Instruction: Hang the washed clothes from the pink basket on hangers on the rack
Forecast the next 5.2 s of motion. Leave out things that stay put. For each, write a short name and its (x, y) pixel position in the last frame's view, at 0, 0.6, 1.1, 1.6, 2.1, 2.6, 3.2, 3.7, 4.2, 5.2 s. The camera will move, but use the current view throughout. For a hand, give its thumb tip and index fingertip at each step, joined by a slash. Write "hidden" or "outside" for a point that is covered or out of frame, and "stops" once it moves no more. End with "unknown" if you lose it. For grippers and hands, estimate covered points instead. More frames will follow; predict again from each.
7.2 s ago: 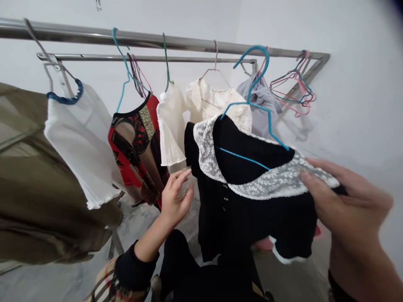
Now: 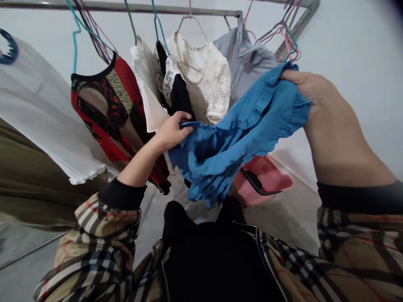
blue ruffled blouse: (236, 138) (204, 158) (233, 163) (237, 152) (230, 128) (219, 120) (215, 137) (212, 152) (210, 158) (220, 170)
teal wire hanger: (280, 32) (280, 32) (280, 32) (280, 32) (280, 32) (278, 33) (331, 31) (318, 184) (270, 170) (245, 141)
left hand: (197, 123)/(194, 115) (209, 100)/(214, 103) (193, 150)/(185, 144) (220, 132)/(220, 132) (225, 107)/(224, 120) (217, 107)/(215, 122) (213, 107)/(213, 111) (208, 118)/(213, 114) (213, 132)/(217, 117) (211, 144)/(225, 136)
right hand: (271, 78)/(262, 83) (224, 151)/(229, 135) (261, 107)/(257, 109) (252, 104)/(247, 108) (288, 62)/(289, 62) (289, 38)/(288, 41) (313, 94)/(305, 96) (286, 181)/(273, 169) (273, 168)/(261, 173) (261, 150)/(269, 143)

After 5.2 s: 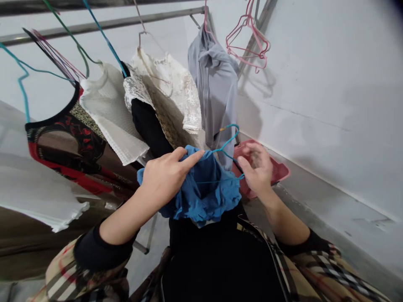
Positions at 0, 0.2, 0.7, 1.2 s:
teal wire hanger: (220, 155) (219, 148) (201, 151) (194, 146)
left hand: (189, 164)/(201, 152) (185, 157)/(196, 144) (168, 163)/(174, 149) (168, 165)/(175, 155)
right hand: (240, 159)/(248, 150) (228, 179)/(229, 179) (236, 165)/(232, 161) (248, 151)/(243, 144)

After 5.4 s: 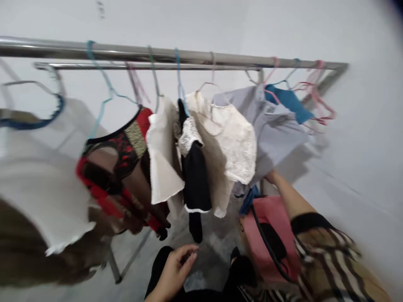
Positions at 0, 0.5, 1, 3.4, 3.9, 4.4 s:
olive green shirt: (31, 252) (31, 252) (31, 252) hidden hidden (281, 261)
white top with blue collar: (41, 180) (41, 180) (41, 180) (41, 180) (41, 180) (45, 205)
left hand: (196, 253)/(199, 250) (166, 252)/(171, 244) outside unknown

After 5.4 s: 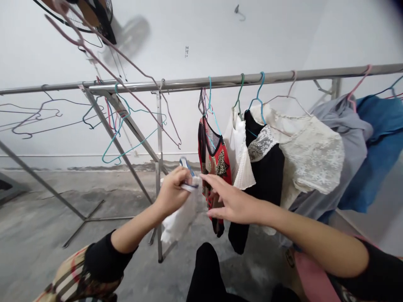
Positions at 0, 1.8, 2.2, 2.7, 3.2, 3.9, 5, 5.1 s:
white top with blue collar: (183, 206) (375, 280) (375, 280) (375, 280) hidden hidden hidden hidden
red and black patterned top: (214, 164) (222, 187) (234, 233) (282, 281) outside outside hidden hidden
white ribbed short-sleeved top: (239, 155) (239, 155) (239, 155) (239, 155) (246, 153) (240, 154) (239, 170) (238, 170)
left hand: (191, 183)/(188, 189) (224, 162)/(219, 165) (244, 195)/(234, 201) (271, 173)/(263, 150) (270, 132)/(251, 131) (248, 138)/(233, 144) (247, 145)/(237, 137) (243, 146)/(237, 138)
right hand: (208, 216)/(198, 177) (344, 235)/(329, 227) (256, 238)/(247, 204) (307, 269)/(290, 257) unknown

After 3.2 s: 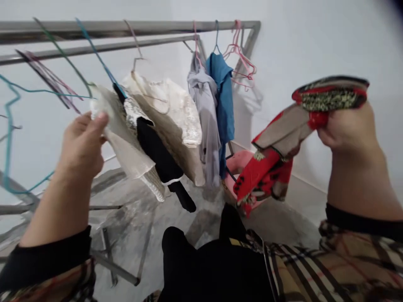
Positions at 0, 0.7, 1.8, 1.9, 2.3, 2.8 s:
red and black patterned top: (286, 147) (248, 183) hidden hidden hidden hidden
white ribbed short-sleeved top: (126, 143) (123, 146) (124, 166) (124, 167) (120, 178) (142, 163)
left hand: (109, 112)/(108, 116) (109, 126)/(84, 143) (90, 140)/(76, 133) (90, 142)/(77, 134) (93, 158)/(99, 157) (155, 172)/(160, 170)
right hand: (314, 97)/(314, 89) (231, 164)/(228, 161) (200, 196)/(193, 193) (199, 197)/(193, 194) (200, 198)/(193, 195) (182, 199)/(175, 180)

